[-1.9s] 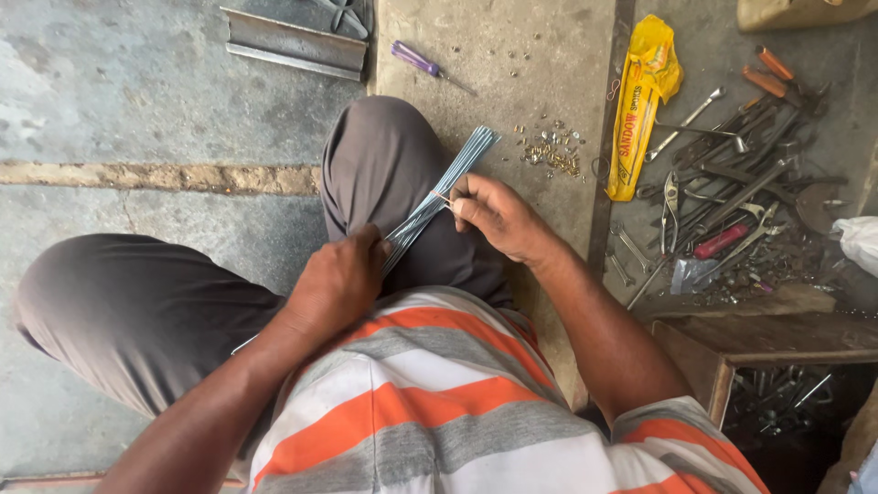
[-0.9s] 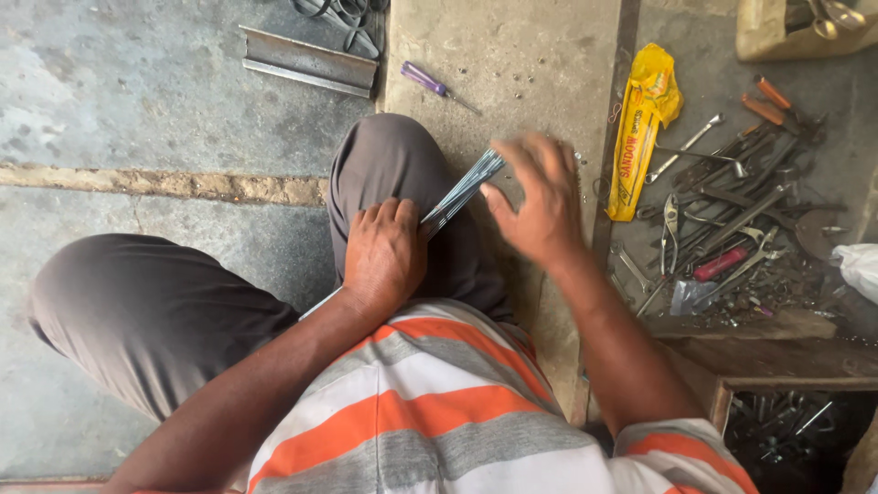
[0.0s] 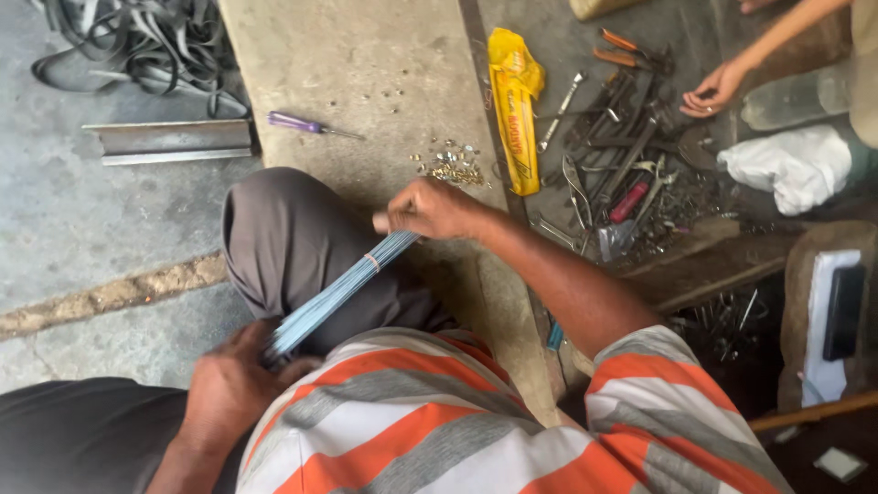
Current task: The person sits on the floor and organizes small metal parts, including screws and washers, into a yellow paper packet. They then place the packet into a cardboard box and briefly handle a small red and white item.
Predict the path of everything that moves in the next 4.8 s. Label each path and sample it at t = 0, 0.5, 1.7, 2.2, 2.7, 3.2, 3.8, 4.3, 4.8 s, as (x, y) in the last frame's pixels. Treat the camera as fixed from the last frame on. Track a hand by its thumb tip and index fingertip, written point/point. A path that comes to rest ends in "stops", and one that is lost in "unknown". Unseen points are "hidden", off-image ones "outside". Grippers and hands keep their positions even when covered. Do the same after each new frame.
bundle of metal spokes: (340, 290) (334, 302) (294, 284) (301, 296) (292, 273) (274, 296) hidden hidden hidden
long yellow Sandow spokes packet: (516, 113) (516, 113) (379, 148) (397, 141) (348, 153) (339, 155) (274, 213) (262, 222) (282, 226)
left hand: (309, 356)/(275, 329) (298, 368)/(268, 353) (267, 371)/(248, 354) (284, 368)/(275, 348) (286, 343)/(272, 323) (273, 339)/(263, 323) (239, 272)/(200, 241) (198, 270)/(206, 241) (271, 247)/(255, 231)
right hand: (381, 235)/(396, 238) (405, 176)/(392, 154) (408, 189)/(386, 182) (374, 210)/(363, 201) (334, 200)/(293, 179) (309, 245)/(270, 247) (274, 278)/(241, 288) (254, 298)/(204, 283) (271, 238)/(249, 189)

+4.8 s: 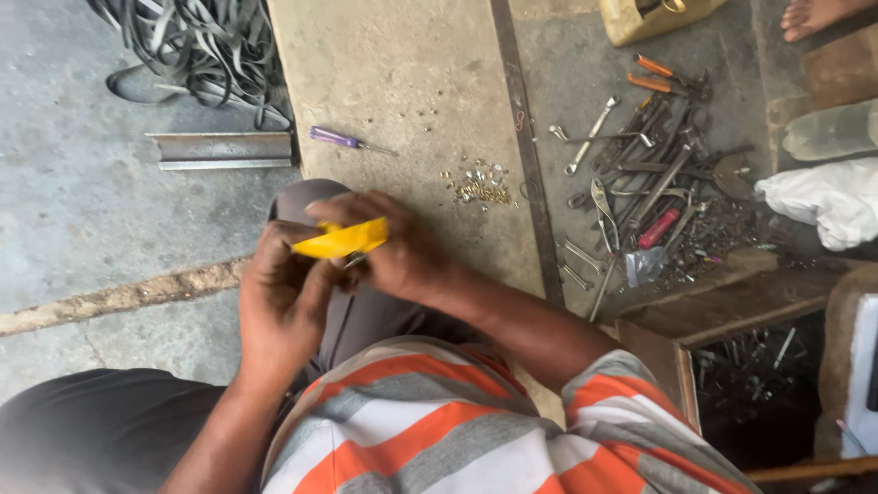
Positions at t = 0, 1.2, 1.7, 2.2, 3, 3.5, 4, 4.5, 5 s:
long yellow Sandow spokes packet: (343, 240) (570, 93) stops
small yellow pouch: hidden hidden hidden outside (259, 172) (320, 211) (338, 238) (336, 236) (326, 235)
left hand: (340, 261)/(327, 246) (231, 237)/(153, 183) (246, 242)/(172, 192) (254, 245)/(185, 197) (261, 190)/(258, 208) (321, 231)/(313, 224) (343, 259)/(334, 244) (328, 247)/(322, 241) (318, 246)/(313, 241)
right hand: (335, 251)/(323, 208) (153, 28)/(160, 10) unknown

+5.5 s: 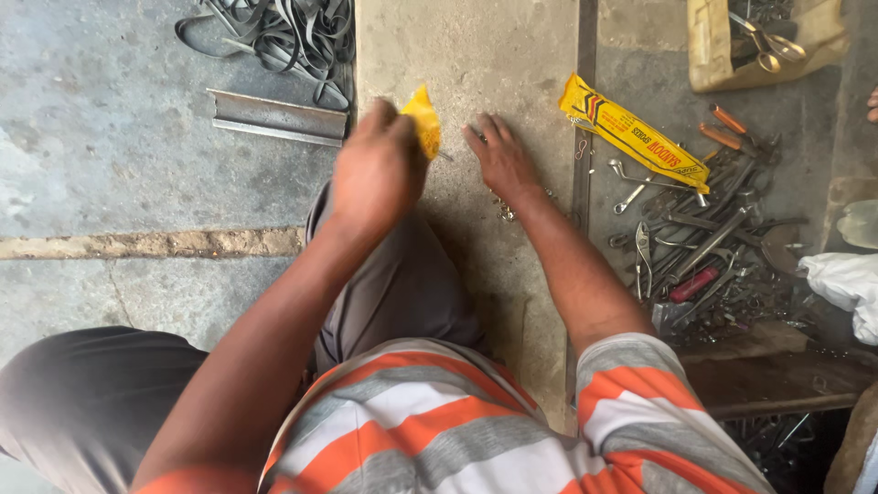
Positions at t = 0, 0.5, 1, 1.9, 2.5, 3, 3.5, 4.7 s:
small yellow pouch: (421, 125) (441, 157) (444, 161) (457, 184) (459, 174) (460, 171) (458, 174) (479, 187)
left hand: (408, 149)/(404, 143) (442, 138)/(434, 140) (450, 149)/(445, 155) (452, 179)/(442, 169) (459, 167)/(450, 168) (458, 168)/(451, 166) (459, 170)/(450, 168) (486, 180)/(475, 177)
right hand: (484, 142)/(461, 118) (484, 145)/(480, 144) (451, 154)/(450, 143) (534, 201)/(536, 174) (518, 222)/(529, 194) (512, 205)/(546, 178) (506, 195)/(539, 172) (504, 213)/(503, 183)

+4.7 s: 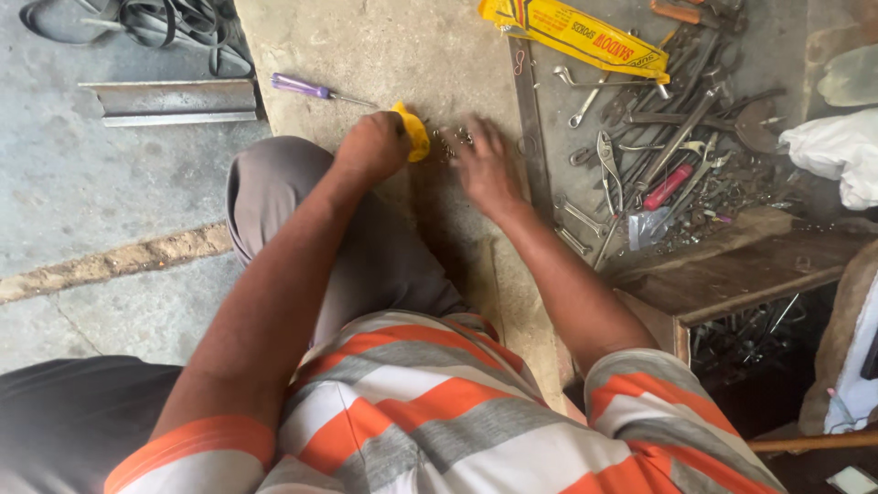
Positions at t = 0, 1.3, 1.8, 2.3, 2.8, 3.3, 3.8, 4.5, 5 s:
small yellow pouch: (413, 133) (421, 147) (420, 143) (389, 128) (400, 136) (423, 151) (428, 148) (421, 151) (416, 155)
left hand: (417, 124)/(407, 123) (434, 140)/(426, 130) (420, 132)/(410, 128) (387, 118)/(375, 123) (402, 125)/(388, 121) (425, 140)/(419, 135) (428, 138)/(422, 133) (429, 140)/(423, 123) (427, 139)/(417, 117)
right hand: (448, 156)/(440, 122) (432, 139)/(433, 127) (465, 133)/(461, 116) (458, 148)/(450, 122) (450, 166)/(439, 148) (472, 179)/(441, 145) (472, 157)/(466, 158) (432, 138)/(424, 124) (429, 146)/(413, 124)

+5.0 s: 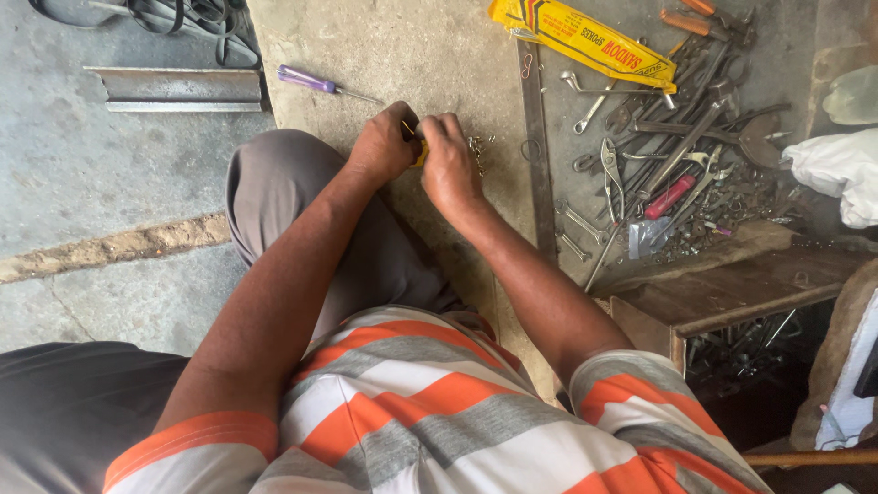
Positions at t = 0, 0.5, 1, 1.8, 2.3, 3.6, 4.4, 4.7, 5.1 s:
small yellow pouch: (420, 152) (406, 141) (410, 155) (397, 130) (392, 127) (410, 142) (404, 140) (415, 147) (404, 141)
bunch of small screws and washers: (475, 151) (475, 151) (450, 129) (461, 145) (476, 145) (466, 154) stops
left hand: (432, 137)/(423, 114) (408, 117)/(412, 100) (409, 119)/(410, 109) (383, 104)/(387, 103) (384, 107)/(384, 99) (407, 126)/(408, 102) (394, 113)/(386, 110) (409, 118)/(407, 116) (405, 108)/(406, 93)
right hand: (434, 144)/(419, 121) (449, 119)/(444, 103) (428, 123)/(438, 117) (433, 158)/(425, 136) (432, 147)/(426, 133) (465, 135)/(464, 121) (485, 128)/(490, 123) (442, 127)/(451, 123) (416, 166)/(413, 149)

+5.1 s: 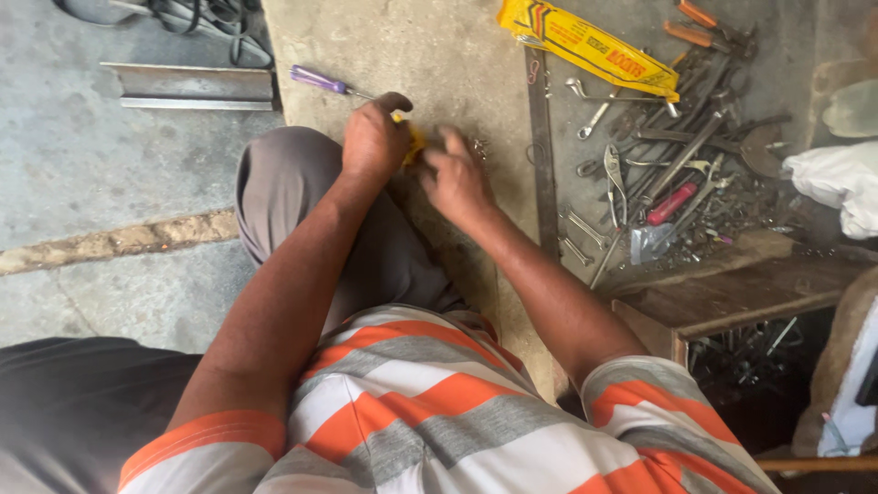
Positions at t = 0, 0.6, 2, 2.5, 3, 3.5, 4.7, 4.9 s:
small yellow pouch: (412, 141) (419, 155) (426, 157) stops
bunch of small screws and washers: (477, 148) hidden (468, 168) (470, 166) (459, 176) hidden (473, 167) (471, 159)
left hand: (414, 109)/(415, 94) (420, 124)/(419, 121) (426, 130)/(428, 123) stops
right hand: (423, 167)/(420, 150) (448, 159)/(451, 132) (475, 171)/(460, 159) (465, 153)/(465, 145) (461, 140)/(458, 129) (457, 171)/(448, 148) (476, 170)/(474, 153) (468, 157)/(468, 146)

